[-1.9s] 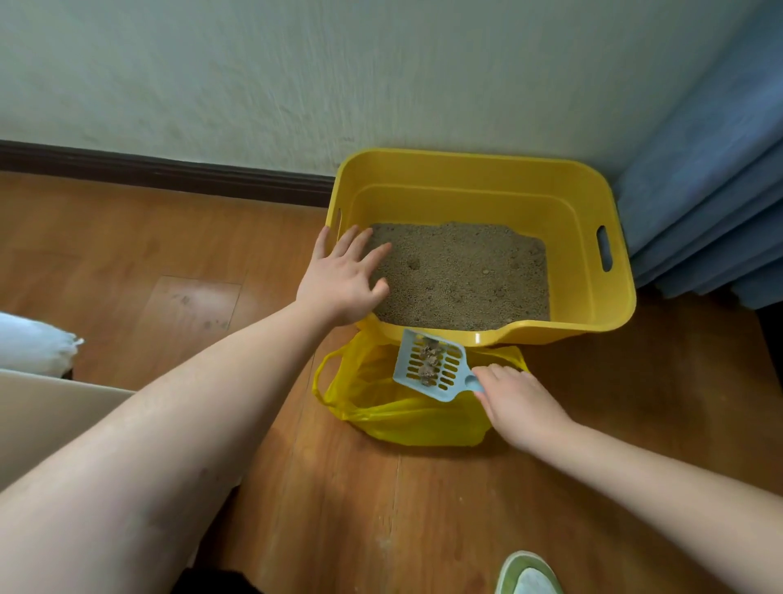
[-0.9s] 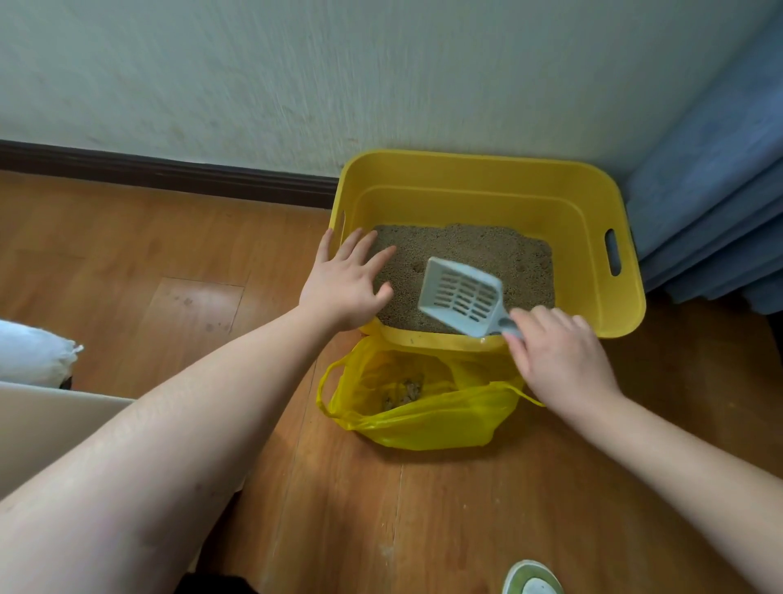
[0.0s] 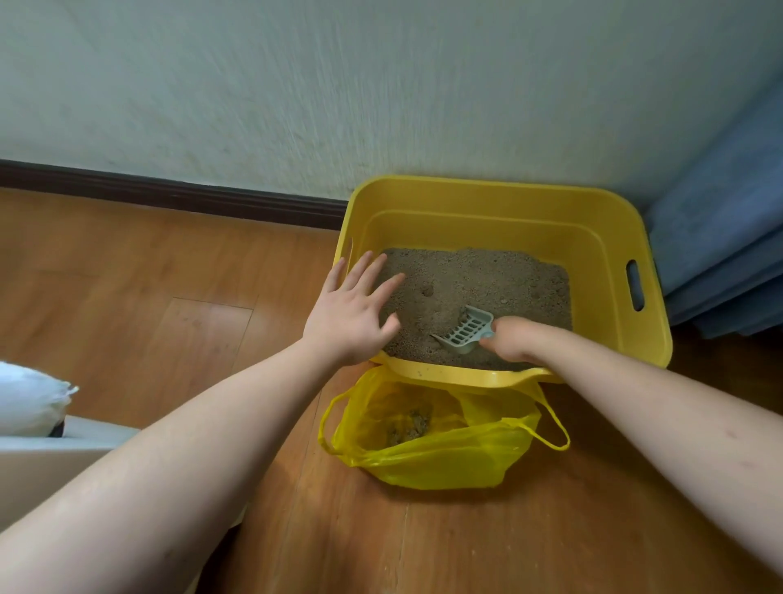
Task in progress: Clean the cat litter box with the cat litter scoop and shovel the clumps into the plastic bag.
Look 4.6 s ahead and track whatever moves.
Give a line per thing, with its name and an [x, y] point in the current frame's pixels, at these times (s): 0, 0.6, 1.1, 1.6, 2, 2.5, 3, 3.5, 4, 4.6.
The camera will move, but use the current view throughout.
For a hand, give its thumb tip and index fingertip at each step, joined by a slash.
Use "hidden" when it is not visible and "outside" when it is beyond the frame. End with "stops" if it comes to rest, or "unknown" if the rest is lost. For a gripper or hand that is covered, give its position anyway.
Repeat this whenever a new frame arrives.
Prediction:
light blue litter scoop: [470, 331] [431, 287] [408, 274] [424, 268] [458, 261] [490, 275] [482, 361] [455, 404] [449, 409] [515, 334]
right hand: [483, 335]/[495, 340] [439, 298]/[447, 305] [407, 289]/[418, 285] [421, 284]/[423, 291] [456, 285]/[456, 289] [491, 304]/[490, 318] [498, 399]/[496, 406] [484, 428]/[492, 420] [517, 425]/[499, 416] [536, 339]/[544, 330]

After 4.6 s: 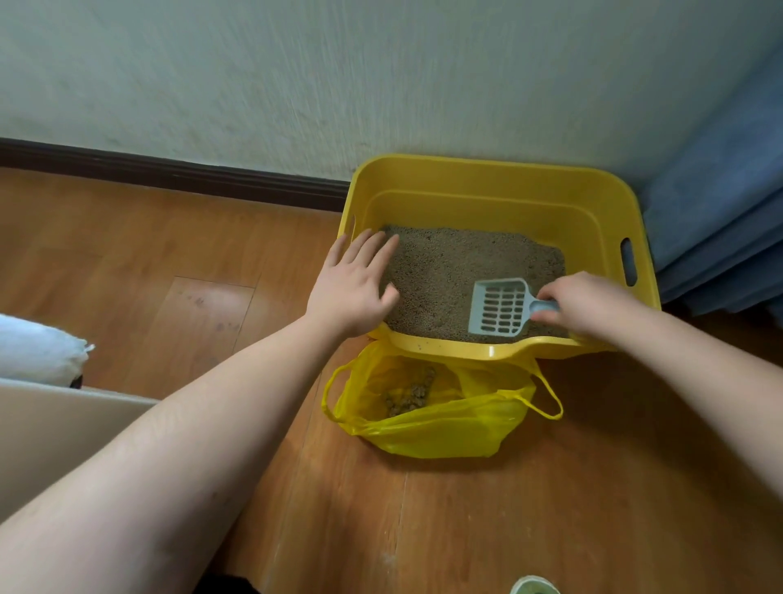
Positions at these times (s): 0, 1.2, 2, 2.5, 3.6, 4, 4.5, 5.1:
light blue litter scoop: [508, 306] [403, 302] [466, 289] [458, 334] [545, 328] [520, 309] [519, 287] [518, 260]
left hand: [392, 282]/[394, 236] [374, 263]/[351, 222] [376, 266]/[356, 222] [377, 273]/[359, 228] [394, 282]/[396, 239] stops
right hand: [528, 311]/[537, 303] [421, 303]/[422, 296] [498, 301]/[489, 292] [495, 348]/[485, 324] [567, 318]/[585, 328] [542, 325]/[541, 317] unknown

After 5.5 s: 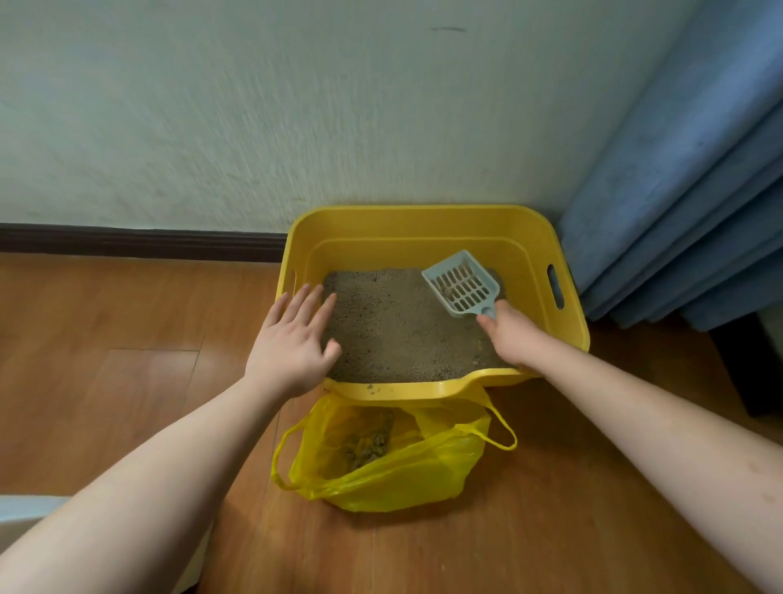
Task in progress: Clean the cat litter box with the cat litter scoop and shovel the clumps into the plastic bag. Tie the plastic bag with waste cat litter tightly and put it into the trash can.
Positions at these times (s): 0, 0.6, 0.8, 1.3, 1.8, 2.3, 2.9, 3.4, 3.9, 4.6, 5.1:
light blue litter scoop: [466, 288] [424, 327] [413, 368] [399, 414] [402, 391] [416, 344] [443, 317] [440, 320] [447, 318] stops
yellow plastic bag: [385, 452] [385, 452] [385, 452] [385, 452] [385, 452] [385, 452] [385, 452] [385, 452] [385, 452] [393, 453] [381, 481]
left hand: [338, 332]/[335, 288] [336, 333]/[332, 289] [333, 328]/[333, 291] [330, 330]/[331, 292] [330, 330]/[330, 292] [325, 321]/[330, 290] [327, 324]/[331, 291] [326, 327]/[329, 296] [280, 361]/[266, 342] [319, 469]/[301, 484] [286, 506]/[274, 535]
right hand: [479, 313]/[485, 317] [452, 352]/[460, 358] [442, 390]/[451, 378] [458, 415]/[448, 415] [464, 402]/[459, 397] [441, 359]/[454, 349] [457, 321]/[471, 320] [449, 304]/[467, 290] [431, 427]/[433, 429] [474, 462]/[470, 476] [503, 510]/[490, 519]

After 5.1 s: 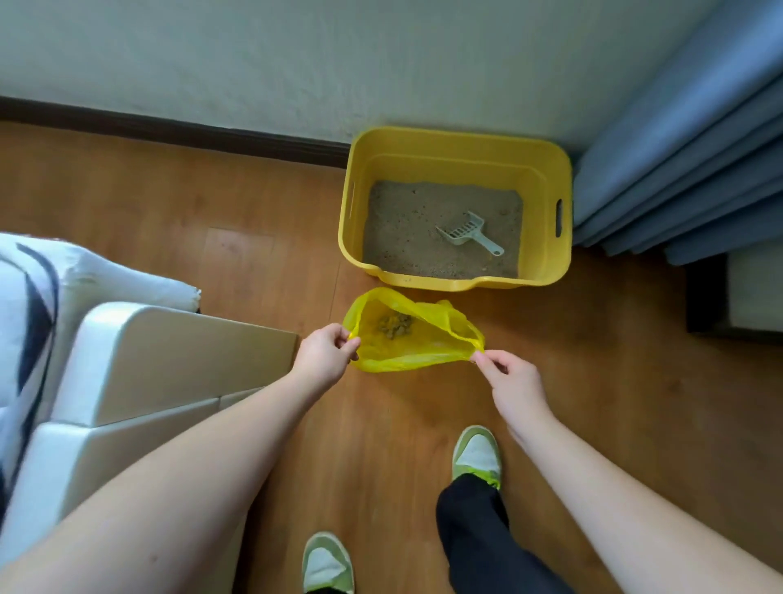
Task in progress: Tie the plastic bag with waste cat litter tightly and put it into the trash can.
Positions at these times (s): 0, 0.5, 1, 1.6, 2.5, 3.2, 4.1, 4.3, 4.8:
yellow plastic bag: [410, 333] [454, 468] hidden hidden hidden hidden hidden hidden hidden
left hand: [357, 337]/[351, 350] [328, 445]/[317, 489] unknown
right hand: [477, 352]/[469, 357] [577, 448]/[557, 458] unknown

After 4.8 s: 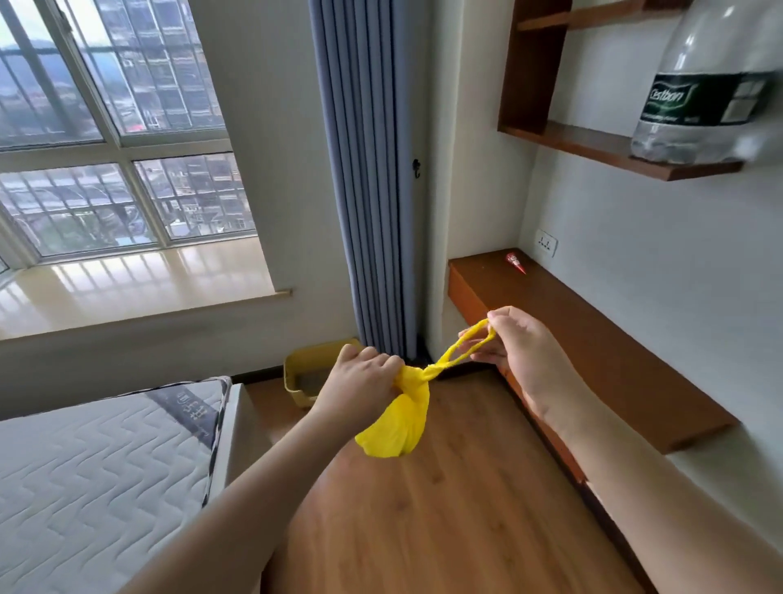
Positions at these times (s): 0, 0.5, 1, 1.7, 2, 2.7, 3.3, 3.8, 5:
yellow plastic bag: [398, 414] [501, 435] outside outside outside outside outside outside outside
left hand: [401, 377]/[399, 365] [502, 404]/[520, 379] [679, 536]/[721, 520] outside outside outside outside outside outside
right hand: [493, 312]/[476, 326] [518, 426]/[542, 359] outside/[781, 570] outside outside outside outside outside outside

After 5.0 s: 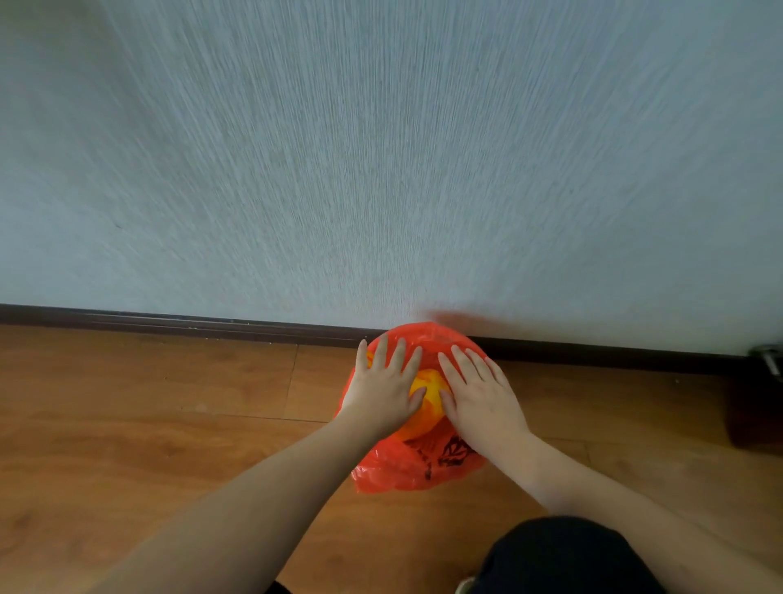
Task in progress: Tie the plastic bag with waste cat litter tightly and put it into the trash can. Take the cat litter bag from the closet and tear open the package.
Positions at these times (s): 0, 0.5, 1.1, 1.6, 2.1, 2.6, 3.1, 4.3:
yellow plastic bag: [423, 400] [443, 390] [443, 390] [443, 390] [443, 390] [443, 390] hidden hidden
left hand: [425, 383]/[417, 342] [437, 386]/[420, 344] [639, 225]/[511, 171] unknown
right hand: [445, 390]/[449, 365] [475, 380]/[480, 351] [782, 188]/[688, 196] unknown

